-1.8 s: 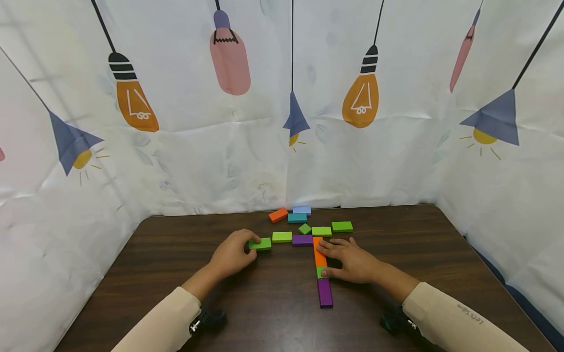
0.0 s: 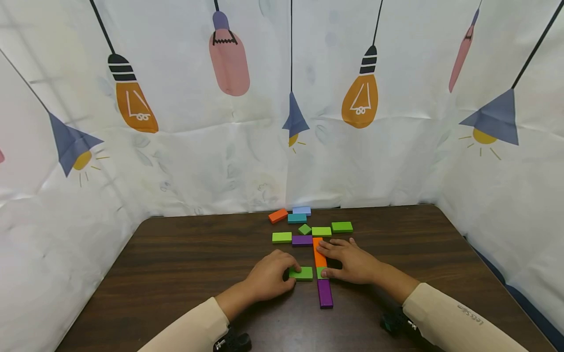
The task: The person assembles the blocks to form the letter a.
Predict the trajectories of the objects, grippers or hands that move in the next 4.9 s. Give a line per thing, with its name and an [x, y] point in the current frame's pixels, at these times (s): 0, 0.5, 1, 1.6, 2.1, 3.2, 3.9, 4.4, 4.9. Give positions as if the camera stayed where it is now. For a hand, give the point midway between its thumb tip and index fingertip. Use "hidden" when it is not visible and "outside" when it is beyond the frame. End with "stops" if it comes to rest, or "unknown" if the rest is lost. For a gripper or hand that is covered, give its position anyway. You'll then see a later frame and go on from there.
red-orange rectangular block: [279, 215] [279, 215] [279, 215] [279, 215] [279, 215] [278, 215] [269, 221] [259, 228] [251, 237]
left hand: [289, 280] [293, 281] [294, 280] [294, 274] [278, 247] [268, 229] [260, 230] [246, 236] [239, 244]

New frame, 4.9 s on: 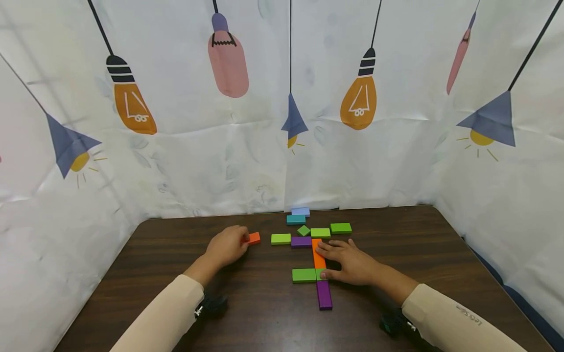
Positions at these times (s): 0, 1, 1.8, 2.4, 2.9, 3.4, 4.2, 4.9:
red-orange rectangular block: [250, 239] [264, 258] [275, 272] [280, 276] stops
left hand: [238, 245] [253, 262] [265, 277] [269, 281] [271, 282] [272, 282] [273, 258] [277, 240]

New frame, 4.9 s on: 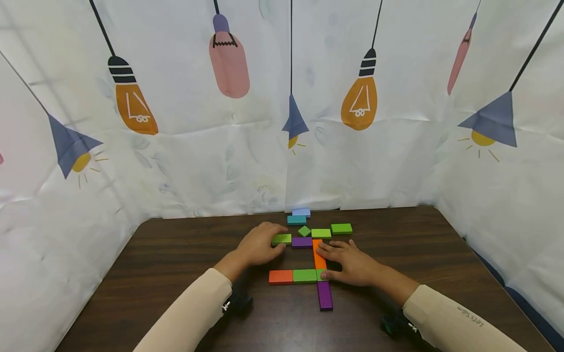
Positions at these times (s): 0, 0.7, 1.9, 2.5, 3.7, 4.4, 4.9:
teal rectangular block: [296, 220] [296, 221] [290, 221] [274, 222] [262, 230] [260, 232] [258, 234]
left hand: [278, 240] [282, 233] [276, 233] [261, 231] [248, 239] stops

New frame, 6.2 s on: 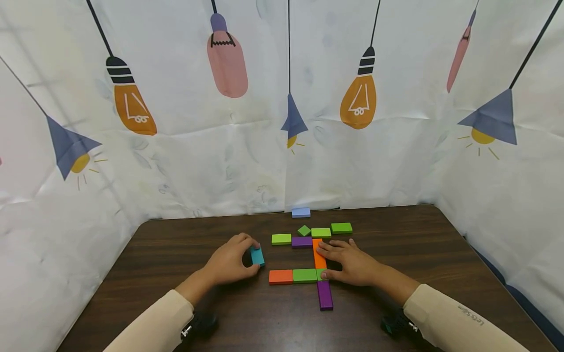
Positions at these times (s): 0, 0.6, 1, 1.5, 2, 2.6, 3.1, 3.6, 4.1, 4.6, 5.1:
teal rectangular block: [256, 256] [260, 271] [261, 281] [263, 288] stops
left hand: [249, 260] [252, 276] [254, 287] [256, 296] [257, 300] [258, 283] [262, 254] [274, 238] [282, 232] [287, 229] [291, 226]

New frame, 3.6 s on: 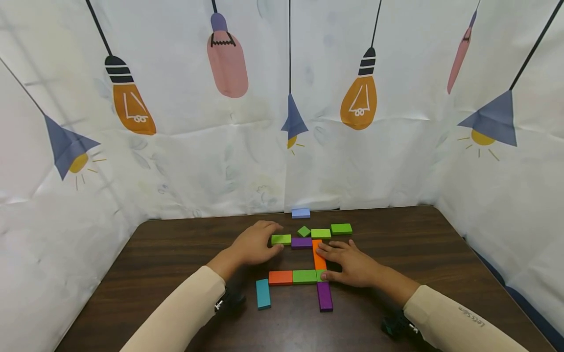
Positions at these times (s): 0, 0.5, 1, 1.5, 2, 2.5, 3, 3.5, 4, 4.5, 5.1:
light blue rectangular block: [300, 213] [300, 213] [300, 213] [300, 213] [301, 213] [287, 218] [274, 224] [260, 229] [258, 230] [253, 234] [256, 246]
left hand: [274, 239] [282, 233] [287, 230] [290, 227] [289, 225] [279, 224] [262, 228] [250, 234] [249, 234] [245, 238] [247, 252]

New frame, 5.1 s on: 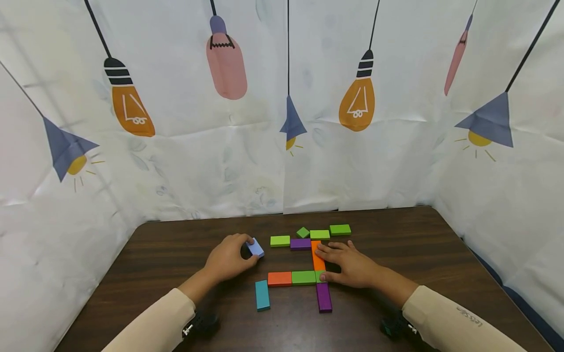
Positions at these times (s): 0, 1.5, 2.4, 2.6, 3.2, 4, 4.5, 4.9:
light blue rectangular block: [255, 247] [259, 280] [267, 304] [268, 309] [271, 323] [270, 331] [271, 330] [274, 326]
left hand: [246, 253] [249, 291] [257, 316] [258, 322] [260, 335] [259, 345] [255, 340] [256, 336]

